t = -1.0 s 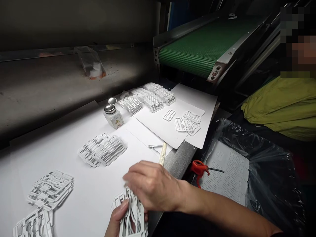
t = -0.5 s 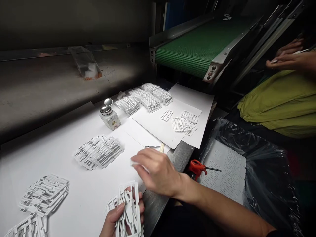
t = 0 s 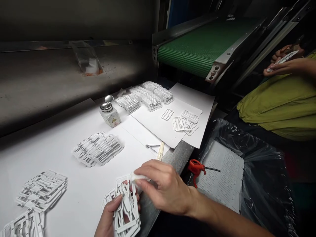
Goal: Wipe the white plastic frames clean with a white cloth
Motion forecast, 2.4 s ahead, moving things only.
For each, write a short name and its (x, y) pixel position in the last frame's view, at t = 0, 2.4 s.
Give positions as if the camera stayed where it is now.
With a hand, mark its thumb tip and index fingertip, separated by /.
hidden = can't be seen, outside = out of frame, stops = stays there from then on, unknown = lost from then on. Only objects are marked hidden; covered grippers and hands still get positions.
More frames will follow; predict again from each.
small white cloth: (138, 177) (135, 200)
right hand: (141, 181)/(134, 174) (138, 210)/(132, 206)

